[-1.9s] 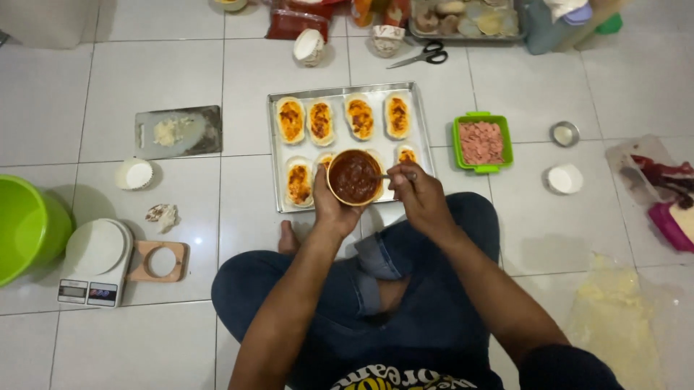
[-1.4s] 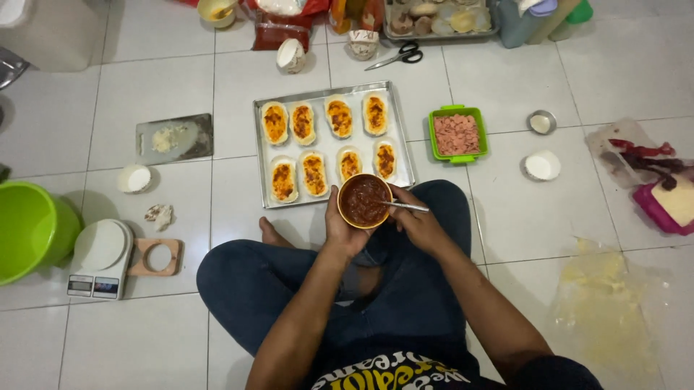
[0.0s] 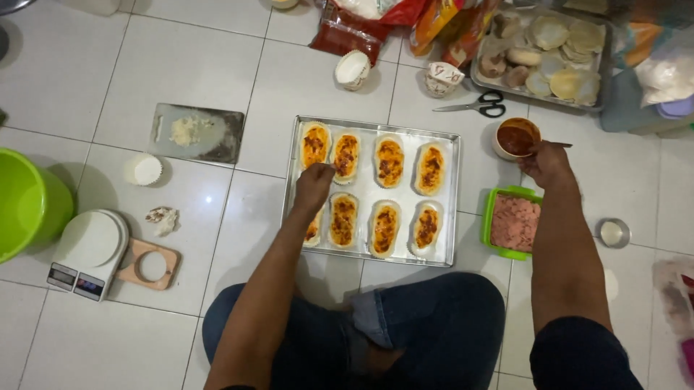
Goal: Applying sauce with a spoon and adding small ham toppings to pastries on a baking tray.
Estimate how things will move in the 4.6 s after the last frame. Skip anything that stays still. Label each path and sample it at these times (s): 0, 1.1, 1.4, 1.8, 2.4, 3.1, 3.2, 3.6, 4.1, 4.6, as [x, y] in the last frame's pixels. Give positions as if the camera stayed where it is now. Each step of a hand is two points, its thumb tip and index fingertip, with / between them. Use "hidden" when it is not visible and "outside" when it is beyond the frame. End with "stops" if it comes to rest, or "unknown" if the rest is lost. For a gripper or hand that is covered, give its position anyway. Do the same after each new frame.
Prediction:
paper cup of red sauce: [516, 139] [531, 134] stops
oval sauced pastry in paper liner: [346, 156] [346, 153] [346, 151] [352, 146] [363, 151] stops
oval sauced pastry in paper liner: [384, 229] [384, 229] [384, 229] [384, 229] [384, 229] [384, 229] [384, 229] [384, 229] [397, 215] [400, 219]
left hand: [332, 169]/[331, 172] [343, 176]/[342, 180] [343, 173]/[345, 178] [344, 164]/[346, 172] [330, 154]/[331, 156] [337, 235]/[335, 228] [344, 245]/[344, 237] [389, 250]/[385, 241] [385, 209]/[378, 212] [382, 211]/[383, 216]
right hand: [534, 150]/[529, 144] [370, 137]/[366, 131] [365, 133]/[362, 129] [371, 129]/[369, 126] [407, 192]/[407, 187] [414, 245]/[415, 238] [422, 241]/[419, 232] [413, 221]/[414, 212] [407, 219]/[409, 216] [440, 202]/[440, 191]

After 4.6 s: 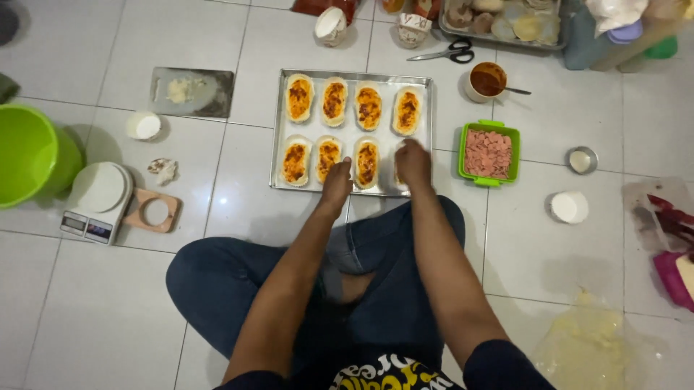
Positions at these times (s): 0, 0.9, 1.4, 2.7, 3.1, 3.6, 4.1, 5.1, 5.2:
handful of chopped onion: [182, 90] [182, 90] [182, 90] [181, 79] [223, 120] [257, 124] [224, 109] [218, 107] [216, 107]
left hand: [348, 154]/[350, 164] [322, 116]/[336, 116] [182, 91]/[195, 78] [174, 118]/[196, 101] [214, 96]/[234, 75] [258, 101]/[274, 93] [200, 96]/[216, 75] [198, 92]/[210, 72] [197, 92]/[208, 72]
right hand: [402, 150]/[404, 143] [414, 122]/[414, 116] [230, 105]/[229, 101] [187, 78]/[189, 72] [227, 117]/[213, 115] [252, 116]/[244, 111] [300, 160]/[299, 155] stops

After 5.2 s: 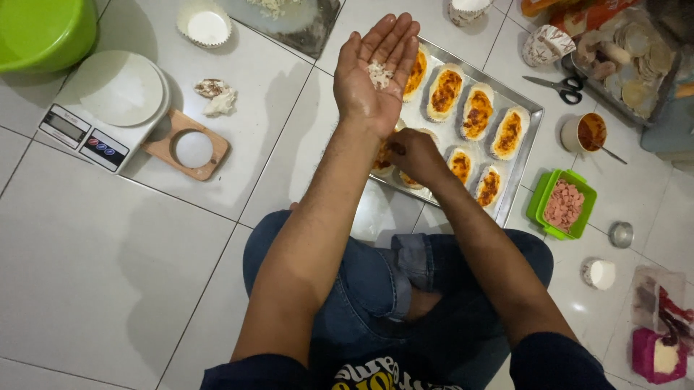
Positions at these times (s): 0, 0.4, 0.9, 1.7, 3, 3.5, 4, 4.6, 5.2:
right hand: [393, 158]/[393, 149] [395, 145]/[393, 135] [398, 142]/[397, 133] [397, 143]/[399, 135] [422, 88]/[418, 81] [420, 76]/[424, 74] [427, 63]/[431, 61] [435, 53]/[435, 56] [433, 53]/[433, 51]

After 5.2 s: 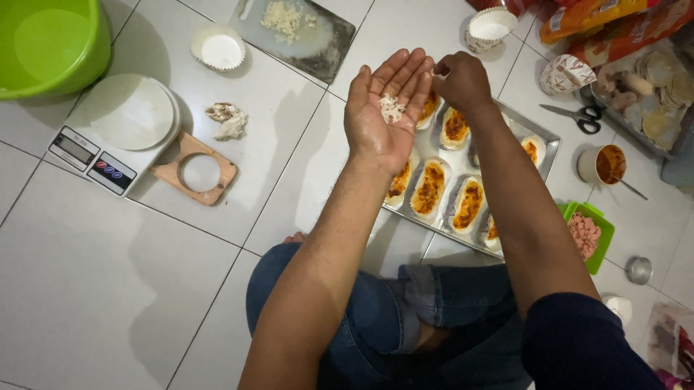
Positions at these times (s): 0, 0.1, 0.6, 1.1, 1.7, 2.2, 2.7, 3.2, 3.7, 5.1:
handful of chopped onion: [391, 108] [391, 107] [405, 114] [416, 121] [397, 116] [399, 118] [400, 115] [400, 115] [401, 116] [425, 130]
left hand: [365, 69]/[402, 53] [365, 69]/[403, 53] [368, 70]/[426, 63] [381, 80]/[436, 79] [365, 78]/[409, 66] [367, 79]/[410, 67] [368, 77]/[411, 65] [368, 77]/[412, 65] [369, 75]/[413, 64] [394, 89]/[441, 90]
right hand: [442, 76]/[442, 74] [440, 84]/[442, 78] [456, 98]/[451, 79] [422, 123]/[417, 112] [465, 128]/[464, 120] [467, 120]/[463, 116] [473, 115]/[464, 110] [465, 124]/[461, 116] [472, 120]/[471, 114] [445, 126]/[443, 117]

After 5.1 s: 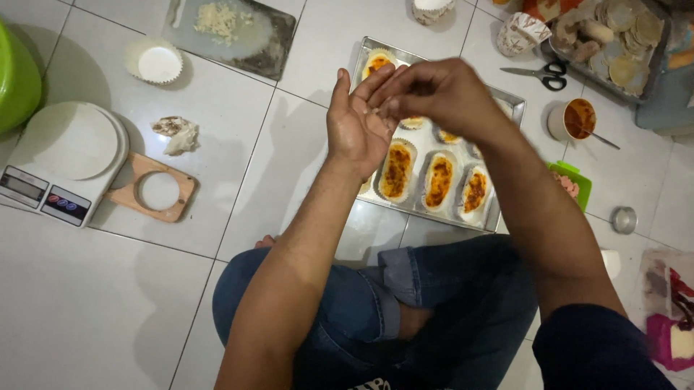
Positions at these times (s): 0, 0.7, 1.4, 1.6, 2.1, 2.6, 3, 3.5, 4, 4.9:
handful of chopped onion: [378, 113] [358, 105] [355, 104] [358, 107] [357, 110] [355, 109] [355, 110] [352, 111] [354, 112] [365, 121]
left hand: [338, 76]/[390, 68] [322, 72]/[368, 59] [319, 71]/[365, 57] [322, 73]/[368, 61] [323, 75]/[368, 64] [322, 75]/[367, 64] [323, 75]/[367, 66] [320, 76]/[364, 65] [321, 77]/[364, 67] [338, 84]/[383, 82]
right hand: [397, 106]/[393, 97] [433, 87]/[429, 79] [460, 106]/[458, 101] [466, 131]/[462, 122] [457, 135]/[455, 129] [463, 120]/[460, 115] [467, 111]/[462, 102] [463, 116]/[458, 107] [465, 114]/[464, 108] [472, 98]/[466, 89]

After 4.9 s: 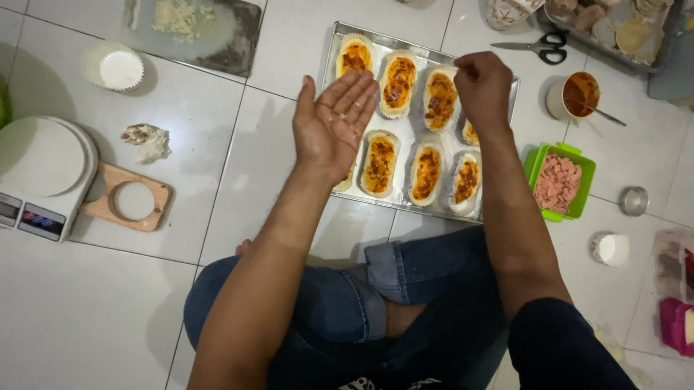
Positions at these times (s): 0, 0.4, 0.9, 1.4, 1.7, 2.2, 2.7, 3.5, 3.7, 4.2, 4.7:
left hand: [305, 79]/[357, 71] [322, 82]/[378, 81] [338, 91]/[382, 98] [340, 96]/[376, 101] [342, 98]/[378, 104] [317, 86]/[361, 78] [311, 82]/[357, 69] [304, 75]/[350, 64] [294, 73]/[339, 55] [252, 51]/[298, 17] [228, 53]/[263, 8]
right hand: [464, 74]/[456, 65] [378, 137]/[365, 118] [379, 156]/[373, 143] [369, 159]/[366, 145] [386, 143]/[378, 129] [416, 85]/[411, 76] [493, 86]/[496, 78] [499, 104]/[501, 98] [498, 93]/[496, 82] [234, 37]/[227, 11] [227, 25]/[224, 12]

